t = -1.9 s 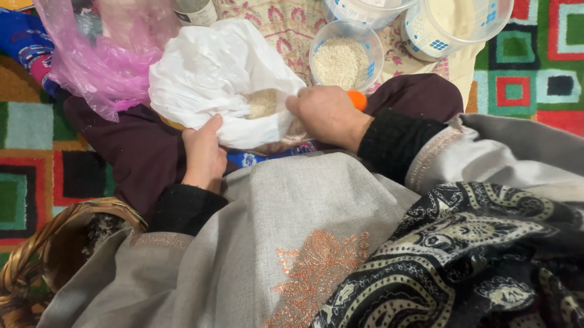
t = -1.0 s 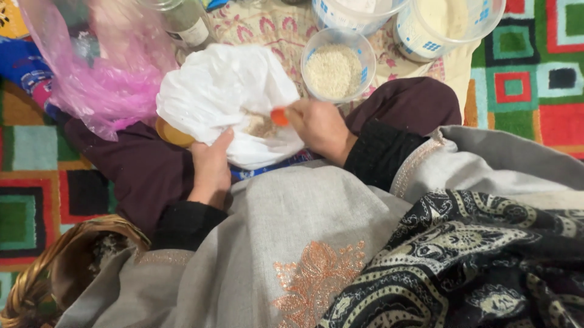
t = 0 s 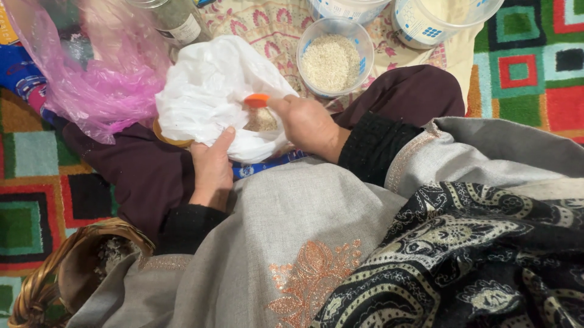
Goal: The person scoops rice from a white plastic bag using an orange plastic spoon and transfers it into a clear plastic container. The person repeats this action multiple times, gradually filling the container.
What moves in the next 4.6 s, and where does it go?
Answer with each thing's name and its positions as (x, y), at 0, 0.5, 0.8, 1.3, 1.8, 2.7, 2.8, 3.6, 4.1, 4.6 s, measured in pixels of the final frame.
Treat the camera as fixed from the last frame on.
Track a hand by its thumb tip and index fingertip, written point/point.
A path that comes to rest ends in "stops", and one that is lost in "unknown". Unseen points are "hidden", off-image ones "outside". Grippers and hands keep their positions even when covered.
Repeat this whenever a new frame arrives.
orange plastic spoon: (260, 101) (273, 113) (275, 110) (308, 78) (295, 89) (277, 107) (280, 108) (327, 45) (265, 106) (257, 94)
left hand: (237, 125)/(212, 114) (238, 127)/(213, 116) (233, 126)/(208, 117) (222, 128)/(205, 119) (219, 121)/(203, 115) (236, 124)/(209, 105) (234, 124)/(212, 107) (226, 127)/(213, 107) stops
right hand: (284, 113)/(268, 101) (290, 114)/(283, 107) (299, 104)/(290, 101) (335, 77)/(327, 71) (310, 83)/(312, 71) (284, 90)/(284, 98) (287, 88)/(285, 99) (365, 30)/(348, 34) (280, 104)/(271, 96) (279, 103)/(264, 94)

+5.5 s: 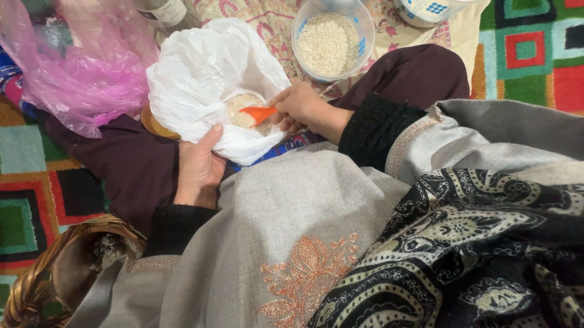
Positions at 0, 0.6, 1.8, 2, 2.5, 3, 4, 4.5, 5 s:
white plastic bag: (217, 89) (223, 92) (218, 88) (221, 89) (231, 78) (219, 90) stops
orange plastic spoon: (260, 113) (290, 74) (277, 87) (277, 97) (270, 107) (270, 102) (323, 52) (341, 29) (321, 47)
left hand: (223, 124)/(204, 106) (221, 121)/(202, 102) (215, 126)/(196, 115) (225, 127)/(201, 113) (235, 119)/(207, 97) (205, 124)/(189, 110) (207, 132)/(196, 112) (207, 131)/(196, 112) (207, 126)/(195, 108)
right hand: (278, 107)/(273, 103) (318, 70)/(311, 66) (294, 95)/(287, 87) (289, 104)/(289, 96) (282, 102)/(280, 102) (292, 95)/(287, 93) (347, 70)/(337, 65) (365, 53)/(349, 34) (347, 46)/(346, 55)

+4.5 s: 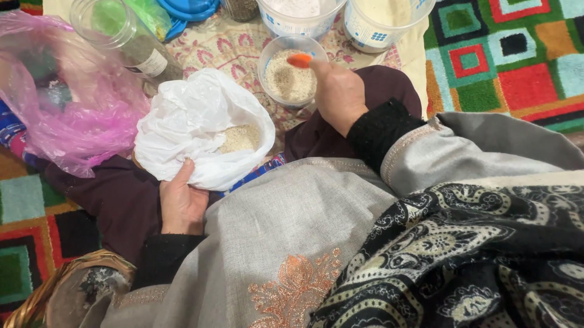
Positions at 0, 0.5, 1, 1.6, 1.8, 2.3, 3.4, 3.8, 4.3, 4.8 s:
white plastic bag: (204, 128) (204, 126) (206, 117) (200, 125) (203, 125) (205, 128) (212, 113) (215, 107) (209, 119) (203, 128)
orange plastic spoon: (303, 61) (286, 78) (253, 125) (248, 131) (258, 121) (294, 76) (257, 126) (259, 119) (259, 118) (313, 51)
left hand: (194, 160)/(184, 145) (193, 156)/(183, 142) (205, 143)/(185, 127) (184, 152)/(171, 139) (187, 153)/(173, 139) (194, 161)/(180, 142) (225, 135)/(207, 135) (228, 131)/(207, 124) (204, 137)/(195, 131) (197, 149)/(189, 137)
right hand: (327, 79)/(311, 64) (307, 74)/(307, 82) (266, 125)/(262, 123) (269, 121)/(265, 120) (283, 112)/(278, 111) (314, 81)/(308, 71) (257, 117)/(256, 121) (258, 116)/(261, 129) (271, 98)/(268, 112) (320, 40)/(317, 42)

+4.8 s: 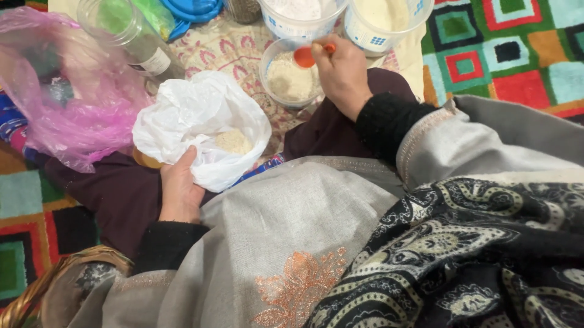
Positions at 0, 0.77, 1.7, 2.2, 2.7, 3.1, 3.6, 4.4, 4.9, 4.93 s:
white plastic bag: (203, 128) (204, 115) (195, 128) (198, 117) (193, 130) (192, 129) (187, 130) (185, 127) (193, 121) (196, 121)
orange plastic spoon: (310, 56) (253, 124) (313, 49) (250, 125) (247, 129) (287, 70) (304, 117) (233, 113) (244, 125) (244, 128)
left hand: (197, 147)/(189, 136) (208, 129)/(194, 121) (182, 144)/(180, 135) (211, 130)/(198, 120) (180, 142)/(180, 136) (171, 145)/(175, 134) (166, 147)/(173, 141) (173, 140)/(170, 134) (184, 134)/(180, 127) (189, 132)/(185, 125)
right hand: (317, 45)/(314, 47) (259, 115)/(259, 118) (323, 39)/(315, 41) (256, 119)/(253, 119) (262, 110)/(257, 121) (311, 51)/(297, 59) (259, 149)/(262, 145) (223, 89)/(233, 103) (253, 125)/(251, 119) (254, 127)/(251, 122)

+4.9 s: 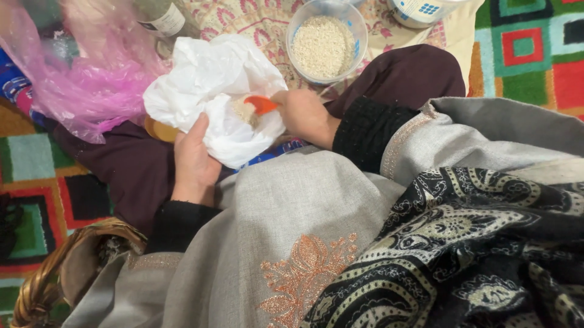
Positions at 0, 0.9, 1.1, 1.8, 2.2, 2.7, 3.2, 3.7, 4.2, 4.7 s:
white plastic bag: (215, 97) (209, 101) (206, 103) (209, 101) (226, 85) (213, 82) (205, 91) (212, 86) (221, 82) (213, 88)
orange plastic spoon: (264, 105) (288, 72) (323, 43) (254, 92) (261, 115) (265, 86) (323, 41) (257, 74) (261, 108) (261, 86)
left hand: (207, 110)/(203, 101) (179, 117)/(190, 108) (181, 119)/(189, 107) (196, 116)/(195, 108) (233, 92)/(229, 81) (196, 104)/(196, 94) (184, 113)/(186, 98) (200, 103)/(194, 93) (212, 95)/(208, 87) (170, 121)/(182, 116)
right hand: (275, 105)/(272, 98) (311, 73)/(305, 65) (343, 46)/(340, 38) (277, 103)/(268, 94) (265, 115)/(259, 110) (286, 86)/(281, 80) (345, 47)/(341, 37) (282, 83)/(266, 74) (278, 106)/(269, 102) (282, 87)/(276, 82)

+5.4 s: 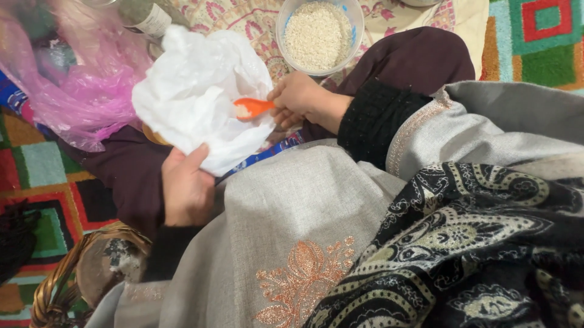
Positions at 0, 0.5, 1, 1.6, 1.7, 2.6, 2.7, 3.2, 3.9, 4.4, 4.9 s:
white plastic bag: (204, 98) (205, 108) (199, 104) (191, 107) (188, 108) (188, 104) (188, 102) (195, 107) (195, 113) (195, 117) (200, 103)
orange plastic spoon: (257, 108) (254, 117) (265, 85) (317, 26) (320, 38) (242, 104) (234, 96) (252, 123) (331, 2) (242, 112) (259, 99)
left hand: (210, 144)/(199, 127) (202, 153)/(192, 139) (190, 149)/(178, 134) (185, 154)/(174, 135) (182, 150)/(169, 134) (189, 146)/(177, 130) (189, 147)/(177, 130) (187, 148)/(175, 136) (187, 156)/(174, 134) (195, 160)/(179, 138) (195, 144)/(177, 119)
right hand: (276, 103)/(271, 99) (271, 109)/(261, 107) (291, 81)/(287, 72) (354, 36)/(338, 32) (350, 44)/(345, 46) (263, 98)/(251, 98) (261, 97)/(249, 94) (268, 116)/(259, 113) (380, 9)/(348, 3) (265, 109)/(260, 108) (286, 92)/(278, 84)

